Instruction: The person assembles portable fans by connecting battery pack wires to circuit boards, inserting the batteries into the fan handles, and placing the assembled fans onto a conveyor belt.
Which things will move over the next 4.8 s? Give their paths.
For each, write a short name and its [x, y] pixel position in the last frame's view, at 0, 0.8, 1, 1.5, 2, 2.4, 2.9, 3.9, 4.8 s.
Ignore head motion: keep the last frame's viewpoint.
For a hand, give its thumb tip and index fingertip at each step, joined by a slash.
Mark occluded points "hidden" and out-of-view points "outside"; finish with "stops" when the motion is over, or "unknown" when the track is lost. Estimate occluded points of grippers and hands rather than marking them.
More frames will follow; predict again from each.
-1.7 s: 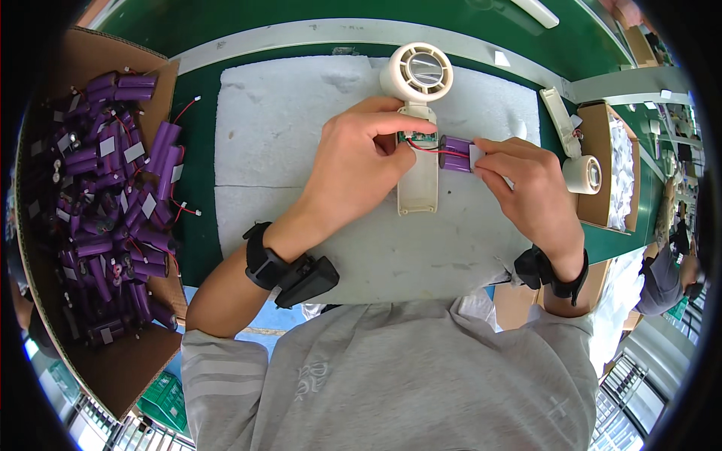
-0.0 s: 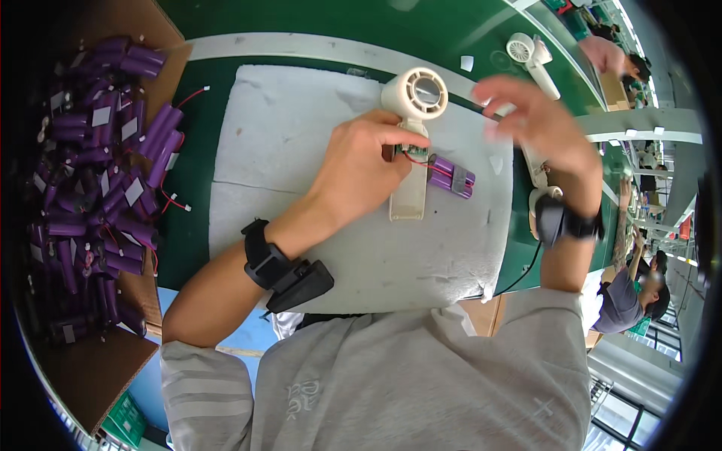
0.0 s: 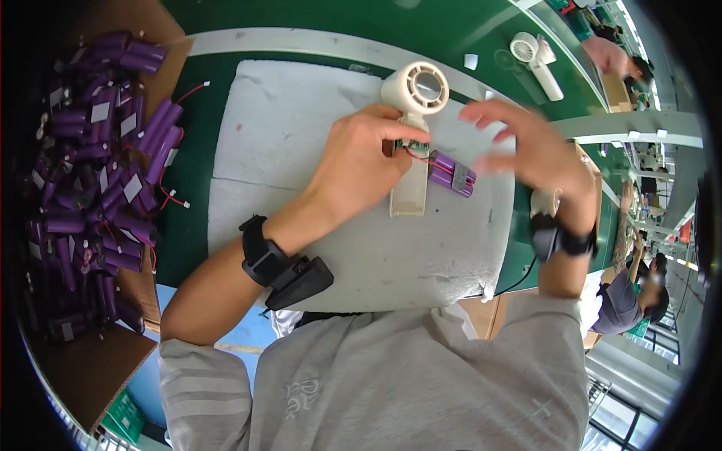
cream portable fan with open handle: [413, 129] [405, 151] [407, 157] [413, 164] [418, 168] [421, 170] [427, 167] [434, 167] [425, 137]
purple battery pack: [452, 174] [467, 210] [476, 213] [421, 229] [415, 222] [419, 223] [427, 219] [431, 222] [426, 200]
left hand: [399, 154]/[424, 137] [396, 170]/[423, 148] [398, 169]/[428, 148] [400, 168]/[428, 150] [403, 167]/[430, 149] [401, 171]/[425, 152] [404, 172]/[426, 152] [403, 198]/[425, 156] [419, 185]/[428, 148]
right hand: [479, 164]/[467, 115] [489, 257]/[432, 166] [485, 247]/[446, 159] [432, 254]/[420, 194] [417, 239]/[417, 193] [414, 242]/[434, 212] [416, 236]/[445, 216] [427, 237]/[439, 157] [424, 225]/[430, 156]

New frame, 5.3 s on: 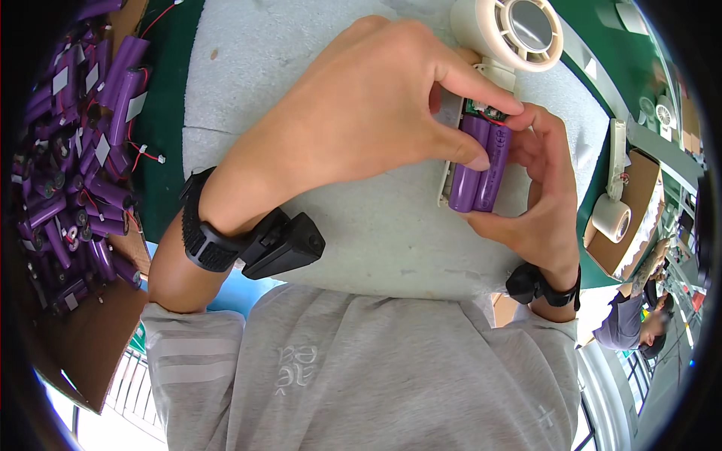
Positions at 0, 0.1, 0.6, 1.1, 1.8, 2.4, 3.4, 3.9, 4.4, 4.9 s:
cream portable fan with open handle: [494, 83] [495, 87] [495, 90] [470, 90] outside stops
purple battery pack: [479, 166] [476, 168] [471, 170] [455, 154] outside stops
cream portable fan with open handle: [615, 187] [615, 187] [615, 187] [615, 187] [615, 187] [615, 187] [615, 187] [609, 183] [481, 108] [490, 122]
purple battery pack: [123, 68] [123, 68] [123, 68] [123, 68] [123, 68] [132, 64] [556, 233] [605, 282] [598, 257] [575, 195]
small green circuit board: hidden hidden hidden hidden hidden hidden hidden hidden [452, 81] [454, 106]
left hand: [470, 156]/[511, 108] [468, 154]/[512, 109] [449, 145]/[497, 104] [462, 148]/[499, 106] [476, 79]/[490, 50] [483, 127]/[480, 117] [457, 110]/[456, 104] [465, 112]/[460, 105] [496, 122]/[487, 70] [461, 166]/[471, 105]
right hand: [465, 212]/[503, 113] [464, 213]/[504, 117] [461, 212]/[505, 127] [457, 203]/[478, 130] outside outside [612, 219]/[632, 204] [599, 219]/[616, 194] [547, 111]/[522, 54] [563, 127]/[594, 91]

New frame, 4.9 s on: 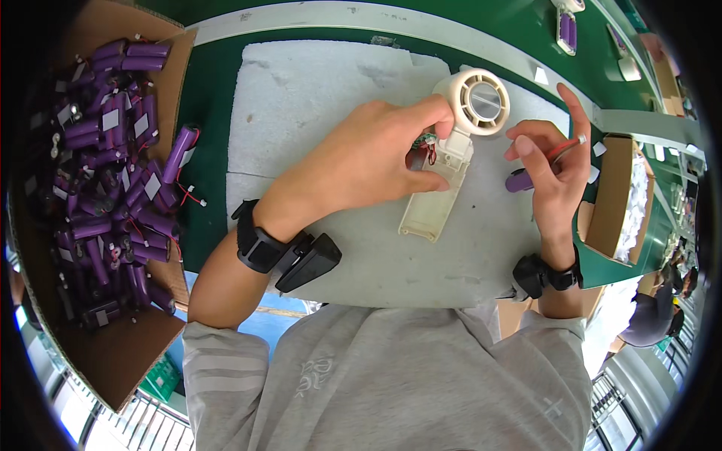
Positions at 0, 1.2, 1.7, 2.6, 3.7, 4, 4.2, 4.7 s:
purple battery pack: [522, 180] [487, 197] [489, 200] [504, 181] [509, 187] [507, 192] [505, 188] [499, 176]
small green circuit board: [425, 143] [433, 162] [445, 172] [437, 148] [444, 148] [447, 147] [448, 146] [464, 149]
left hand: [440, 189]/[436, 139] [409, 177]/[439, 168] [429, 188]/[450, 181] [452, 171]/[446, 168] [436, 176]/[465, 129] [434, 174]/[459, 130] [435, 173]/[455, 133] [428, 166]/[474, 134]
right hand: [515, 136]/[535, 96] [454, 189]/[457, 179] [457, 192]/[461, 184] [447, 202]/[456, 175] [464, 180]/[465, 162] [463, 181]/[464, 162] [460, 182]/[463, 163] [465, 170]/[489, 141]

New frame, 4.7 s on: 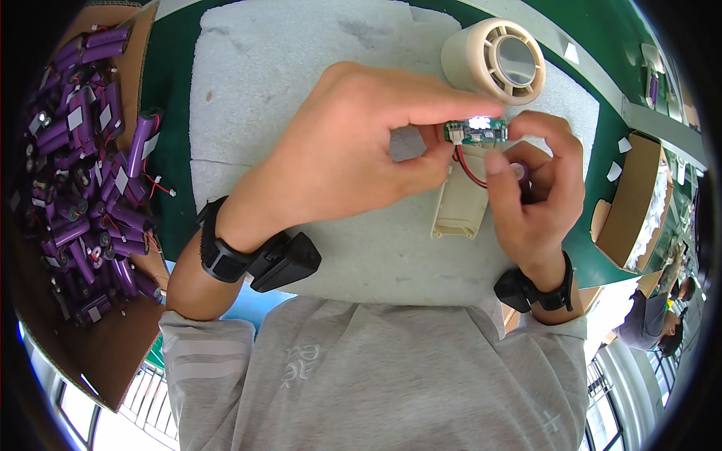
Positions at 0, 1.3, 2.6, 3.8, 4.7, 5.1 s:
cream portable fan with open handle: [483, 121] [483, 121] [479, 126] [466, 93] stops
purple battery pack: [520, 176] [531, 182] [529, 174] [513, 148] [503, 142] [503, 141]
small green circuit board: [476, 131] [480, 149] [481, 144] [458, 114] stops
left hand: [429, 147]/[491, 113] [435, 152]/[480, 117] [436, 136]/[479, 123] [427, 128]/[468, 108] stops
right hand: [476, 156]/[510, 124] [492, 167]/[496, 140] [490, 152]/[503, 125] [542, 143]/[552, 127] [527, 166]/[533, 157] [524, 164]/[532, 160]

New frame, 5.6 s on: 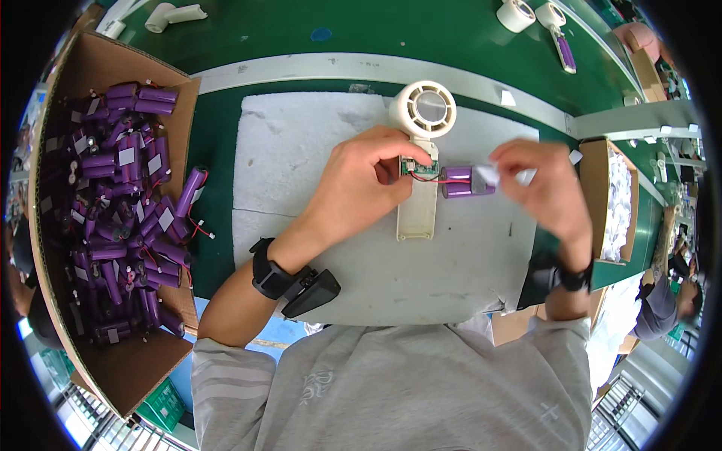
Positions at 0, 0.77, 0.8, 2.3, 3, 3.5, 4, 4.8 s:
purple battery pack: [468, 182] [467, 235] [467, 233] [426, 226] [426, 214] [425, 208] stops
white adhesive backing paper: [486, 174] [545, 93] [545, 93] hidden hidden hidden hidden hidden
left hand: [405, 179]/[425, 164] [399, 189]/[423, 168] [399, 189]/[423, 168] [408, 187]/[422, 168] [414, 191]/[423, 171] [412, 212]/[427, 173] [414, 208]/[429, 172] [412, 203]/[430, 169]
right hand: [508, 175]/[504, 163] [472, 265]/[440, 189] [474, 269]/[439, 190] [436, 251]/[422, 210] [433, 256]/[440, 214] [438, 250]/[449, 222] [447, 248]/[453, 204] [440, 245]/[434, 184]

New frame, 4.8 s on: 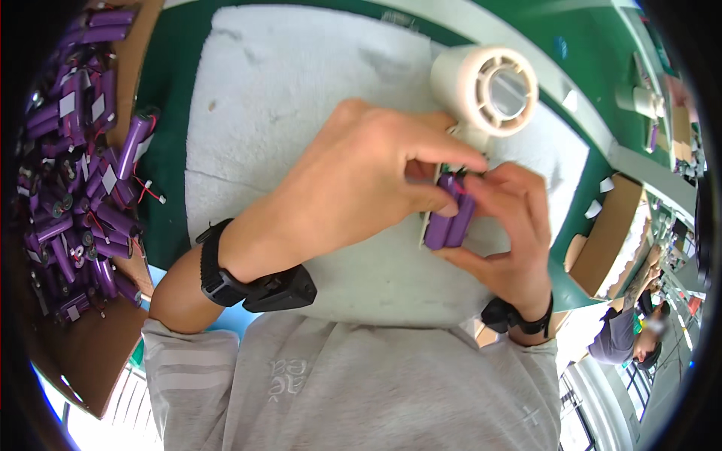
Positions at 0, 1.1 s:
left hand: [430, 195]/[467, 160] [459, 136]/[477, 108]

